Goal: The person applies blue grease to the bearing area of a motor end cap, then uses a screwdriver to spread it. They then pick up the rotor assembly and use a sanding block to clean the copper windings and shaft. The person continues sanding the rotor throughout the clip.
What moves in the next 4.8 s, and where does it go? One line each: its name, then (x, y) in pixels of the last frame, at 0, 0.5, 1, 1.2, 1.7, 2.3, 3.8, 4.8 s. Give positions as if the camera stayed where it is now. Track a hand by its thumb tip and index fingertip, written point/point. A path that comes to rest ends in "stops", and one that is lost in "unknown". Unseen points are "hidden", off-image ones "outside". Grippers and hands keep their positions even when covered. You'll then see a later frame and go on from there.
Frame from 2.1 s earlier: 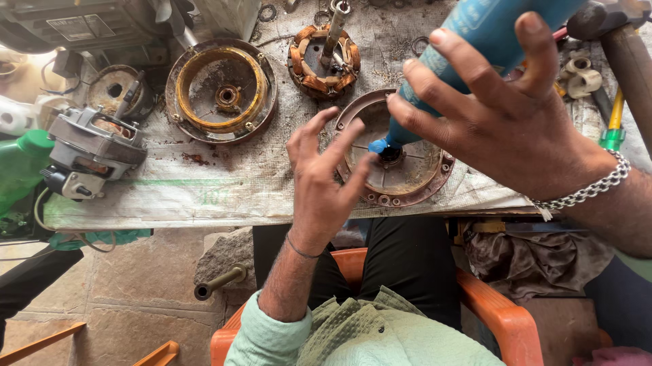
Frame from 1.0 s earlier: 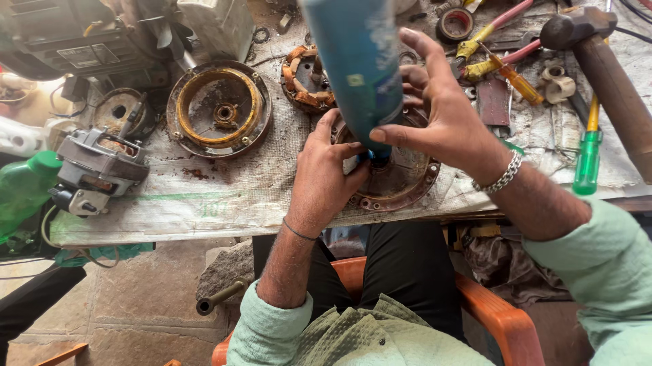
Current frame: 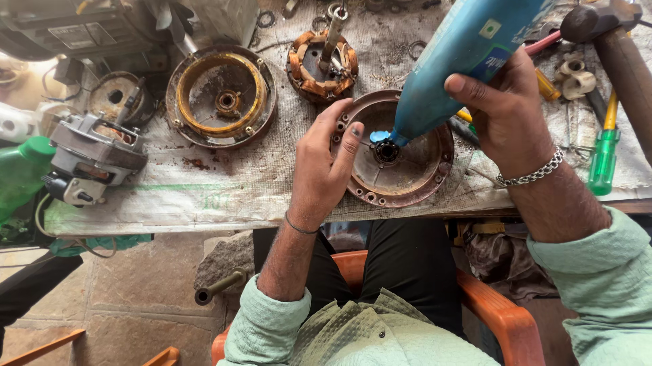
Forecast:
blue plastic oil bottle: (467, 56) (474, 55) (470, 57) (487, 62) (481, 61) (494, 60) (455, 62) (505, 48)
left hand: (359, 127)/(349, 104) (349, 127)/(344, 107) (350, 128)/(345, 106) (353, 126)/(347, 106) (352, 129)/(346, 107) (354, 133)/(347, 112) (431, 132)/(390, 59) (406, 131)/(356, 68)
right hand: (455, 80)/(469, 47) (452, 86)/(470, 55) (446, 101)/(464, 58) (433, 124)/(446, 96) (429, 124)/(441, 96) (428, 118)/(446, 93) (408, 137)/(415, 90) (530, 24)/(560, 2)

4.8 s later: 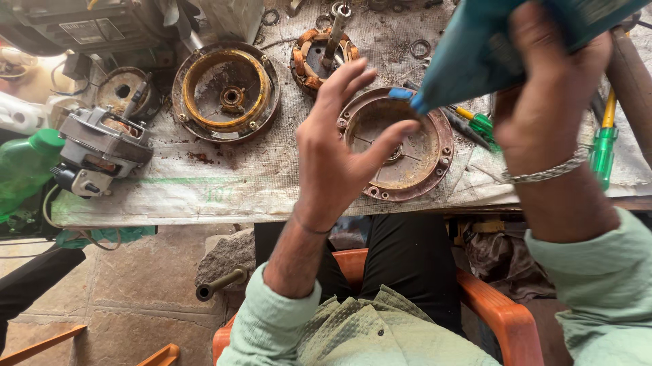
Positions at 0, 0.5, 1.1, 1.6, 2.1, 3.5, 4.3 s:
blue plastic oil bottle: (504, 46) (515, 16) (439, 6) (462, 15) stops
left hand: (407, 126)/(358, 65) (346, 136)/(333, 114) (343, 138)/(335, 122) (343, 142)/(333, 124) (346, 144)/(334, 124) (351, 148)/(338, 116) (351, 151)/(339, 119)
right hand: (529, 23)/(559, 1) outside (482, 25)/(480, 15) (395, 211)/(407, 147) (395, 216)/(397, 151) (397, 214)/(395, 165) (393, 217)/(389, 164)

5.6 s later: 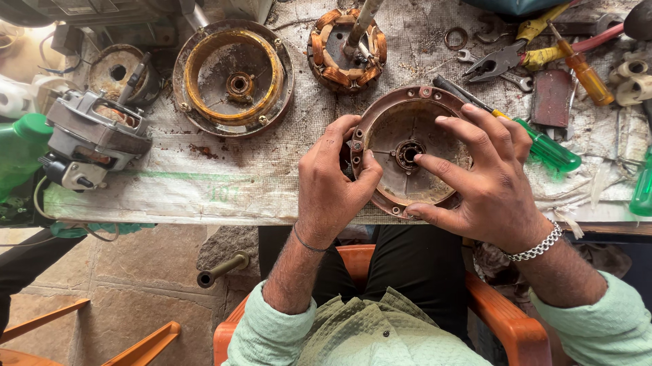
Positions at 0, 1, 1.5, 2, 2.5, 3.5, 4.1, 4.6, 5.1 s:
right hand: (409, 216)/(421, 165) (408, 215)/(423, 162) (409, 217)/(422, 159) (406, 216)/(425, 161) (418, 197)/(439, 152) (445, 182)/(434, 153) (417, 202)/(403, 165) (408, 230)/(409, 165) (408, 233)/(416, 166)

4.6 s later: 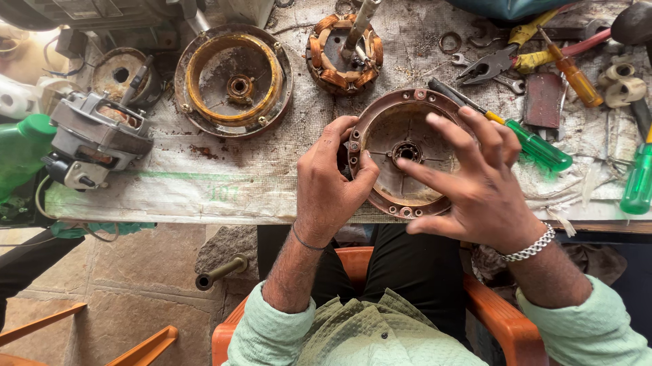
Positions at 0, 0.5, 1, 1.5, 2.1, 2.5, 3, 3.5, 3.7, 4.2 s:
brown cloth rag: (501, 272) (501, 272) (501, 272) (501, 272) (501, 272) (501, 272) (555, 279) (553, 274) (536, 272) (536, 272)
left hand: (367, 154)/(356, 118) (366, 155)/(357, 118) (369, 157)/(359, 119) (380, 162)/(374, 130) (366, 162)/(356, 131) (360, 164)/(349, 132) (360, 161)/(349, 129) (361, 161)/(348, 129) (361, 163)/(349, 130) (361, 150)/(348, 135)
right hand: (406, 230)/(406, 167) (406, 233)/(413, 167) (405, 224)/(414, 161) (416, 184)/(420, 160) (597, 227)/(634, 230) (517, 276)/(557, 253) (527, 235)/(536, 238) (529, 257)/(542, 263) (550, 274)/(565, 277) (618, 131)/(625, 120)

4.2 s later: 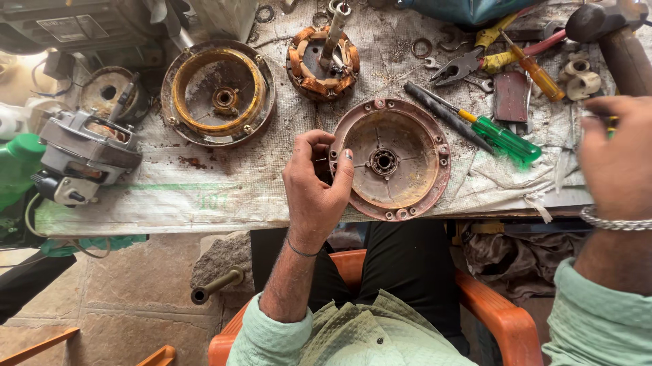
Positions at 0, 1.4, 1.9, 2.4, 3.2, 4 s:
yellow-handled screwdriver: (538, 74) (449, 141) (444, 137) (448, 131) (440, 117) (433, 122)
left hand: (345, 152)/(332, 139) (347, 158)/(335, 120) stops
right hand: (585, 122)/(590, 112) (425, 150)/(440, 132) (423, 143)/(447, 117) (429, 137)/(460, 114) (424, 134)/(448, 97) (416, 139)/(433, 97)

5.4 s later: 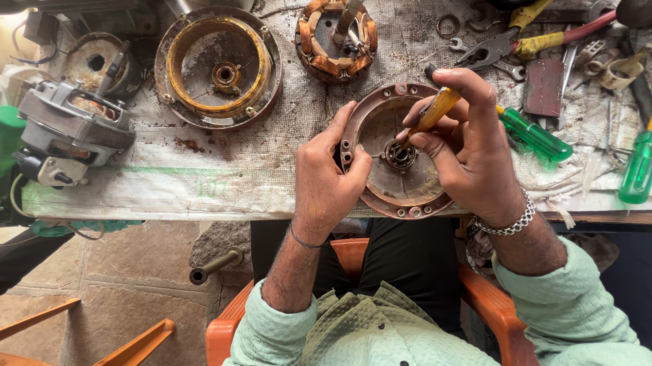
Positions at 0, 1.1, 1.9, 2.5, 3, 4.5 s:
yellow-handled screwdriver: (434, 112) (429, 117) (452, 106) (445, 114) (454, 109) (463, 125)
right hand: (415, 135)/(437, 78) (414, 142)/(432, 80) (433, 128)/(459, 70) (430, 128)/(455, 77) (435, 128)/(465, 78) (434, 134)/(479, 103)

